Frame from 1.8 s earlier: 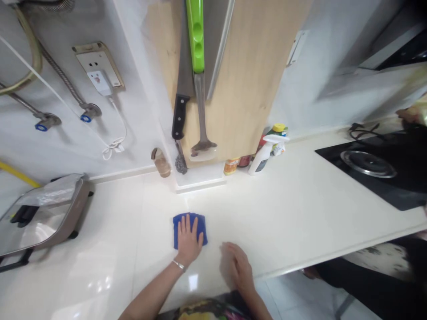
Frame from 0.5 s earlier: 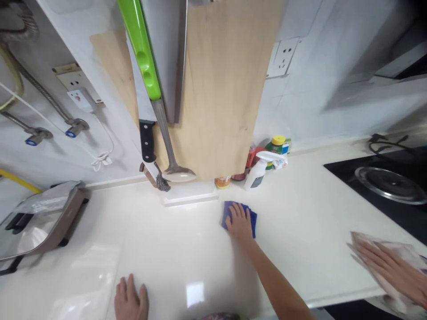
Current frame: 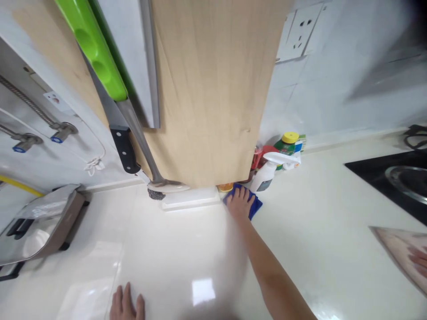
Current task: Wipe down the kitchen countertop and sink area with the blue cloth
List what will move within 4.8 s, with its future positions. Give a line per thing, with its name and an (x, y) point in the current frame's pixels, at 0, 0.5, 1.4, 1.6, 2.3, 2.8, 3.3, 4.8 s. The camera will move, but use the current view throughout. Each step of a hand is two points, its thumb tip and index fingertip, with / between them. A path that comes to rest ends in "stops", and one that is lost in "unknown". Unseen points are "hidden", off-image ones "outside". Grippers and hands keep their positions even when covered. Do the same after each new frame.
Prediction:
blue cleaning cloth: (244, 201) (237, 209) (223, 235) (218, 225) (176, 234) (171, 309) (269, 318) (273, 316)
left hand: (138, 299)/(127, 282) (137, 299)/(127, 286) (138, 303)/(128, 288) (138, 303)/(127, 288) (140, 303)/(130, 290) (131, 310)/(125, 293) (139, 302)/(131, 287) (142, 300)/(131, 286)
right hand: (232, 197)/(237, 189) (227, 208)/(227, 197) (214, 239)/(209, 226) (208, 227)/(207, 214) (163, 240)/(166, 224) outside/(151, 310) outside outside/(251, 316)

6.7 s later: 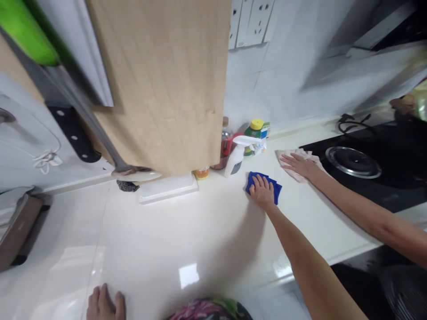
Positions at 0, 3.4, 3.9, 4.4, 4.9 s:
blue cleaning cloth: (264, 188) (212, 221) (231, 276) (262, 271) (218, 292)
left hand: (120, 294)/(105, 282) outside/(81, 314) outside/(83, 312) stops
right hand: (253, 186)/(254, 177) (200, 224)/(201, 210) (222, 286)/(215, 265) (252, 275)/(249, 257) (207, 302)/(206, 279)

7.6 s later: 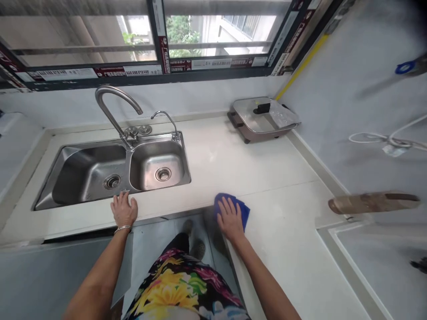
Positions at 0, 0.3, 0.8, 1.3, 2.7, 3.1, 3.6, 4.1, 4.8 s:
blue cleaning cloth: (232, 212) (241, 230) (212, 191) (197, 165) (186, 129) (170, 131) (165, 132) (189, 132) (193, 170)
right hand: (219, 214)/(218, 201) (231, 235)/(231, 220) (207, 195)/(206, 182) (192, 169)/(191, 160) (179, 129)/(179, 125) (164, 131)/(162, 130) (161, 135)/(157, 132) (184, 133)/(183, 129) (189, 177)/(185, 169)

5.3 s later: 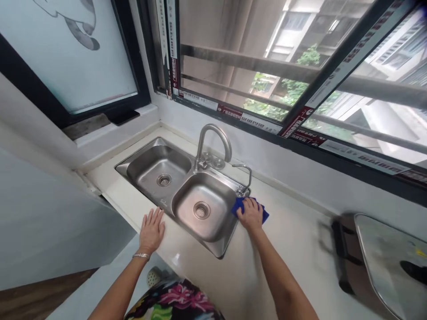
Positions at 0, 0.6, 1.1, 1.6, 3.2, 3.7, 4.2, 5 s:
blue cleaning cloth: (250, 211) (247, 222) (229, 264) (178, 238) (134, 202) (108, 176) (109, 183) (163, 233)
left hand: (163, 223)/(164, 211) (164, 223)/(165, 212) (125, 258)/(126, 246) unknown
right hand: (241, 208)/(242, 202) (237, 222)/(237, 215) (219, 267)/(222, 252) (171, 243)/(172, 225) (129, 212)/(124, 203) (98, 182)/(97, 177) (100, 191)/(99, 184) (159, 247)/(147, 234)

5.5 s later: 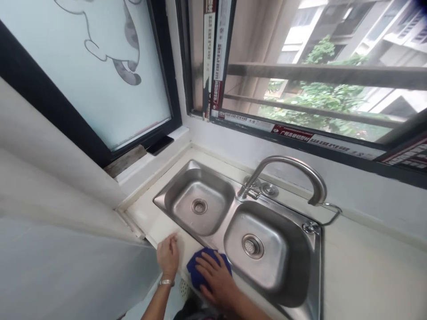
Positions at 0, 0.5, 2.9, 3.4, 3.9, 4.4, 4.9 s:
blue cleaning cloth: (209, 269) (218, 230) (196, 155) (187, 160) (163, 184) (156, 195) (175, 175)
right hand: (202, 285)/(193, 266) (216, 233)/(212, 224) (190, 156)/(193, 151) (181, 162)/(183, 158) (157, 190)/(157, 182) (153, 199)/(148, 194) (170, 178)/(169, 173)

